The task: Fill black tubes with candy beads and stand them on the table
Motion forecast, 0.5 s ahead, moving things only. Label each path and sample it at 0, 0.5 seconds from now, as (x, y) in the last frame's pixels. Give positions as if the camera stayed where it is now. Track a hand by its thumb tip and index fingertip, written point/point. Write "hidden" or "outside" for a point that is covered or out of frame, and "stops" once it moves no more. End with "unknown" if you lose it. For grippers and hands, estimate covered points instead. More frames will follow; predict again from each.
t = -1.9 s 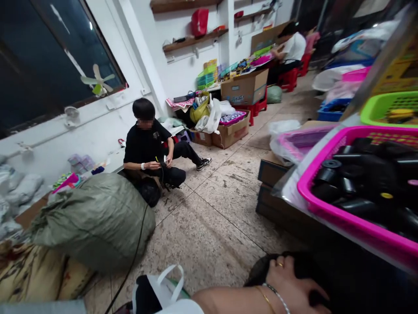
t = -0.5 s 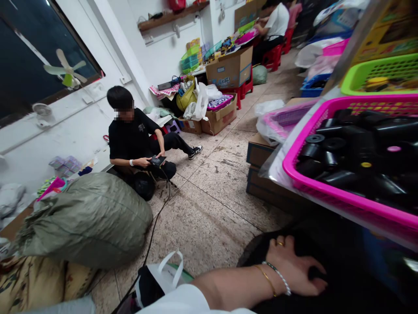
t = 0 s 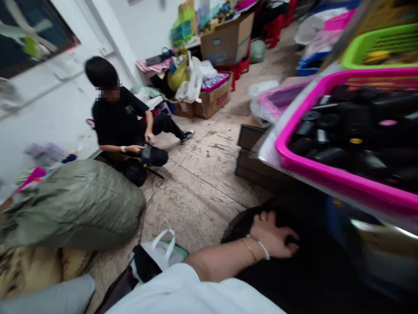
left hand: (295, 246)/(292, 234) (393, 303)/(385, 291)

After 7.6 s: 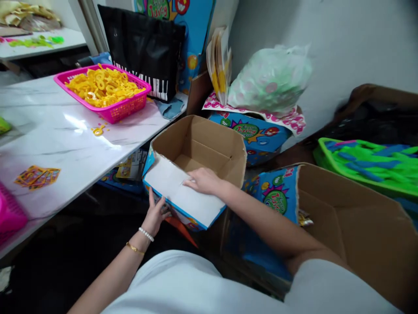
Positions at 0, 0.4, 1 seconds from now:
blue printed cardboard box: (195, 170) (203, 164) (221, 174)
left hand: (166, 193)/(152, 186) (165, 187)/(177, 192) (142, 204)/(148, 209)
right hand: (185, 183)/(191, 181) (176, 185)/(185, 183) (193, 213)/(198, 209)

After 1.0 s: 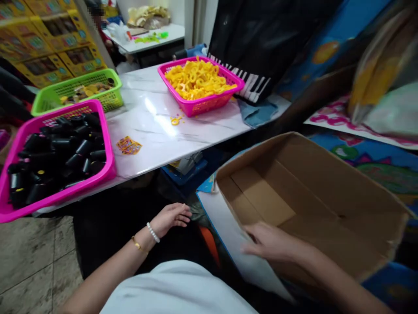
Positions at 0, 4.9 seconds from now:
blue printed cardboard box: (300, 218) outside
right hand: (236, 242)/(243, 241) (37, 31)/(37, 29)

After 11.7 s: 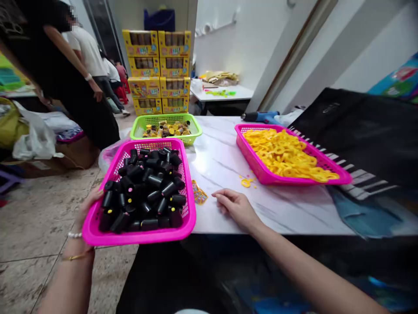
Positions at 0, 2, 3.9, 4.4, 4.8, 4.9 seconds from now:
pink basket of black tubes: (144, 190) (146, 205) (154, 170) (126, 185) (132, 184) (132, 184)
right hand: (215, 195)/(213, 197) (189, 208)/(184, 199) unknown

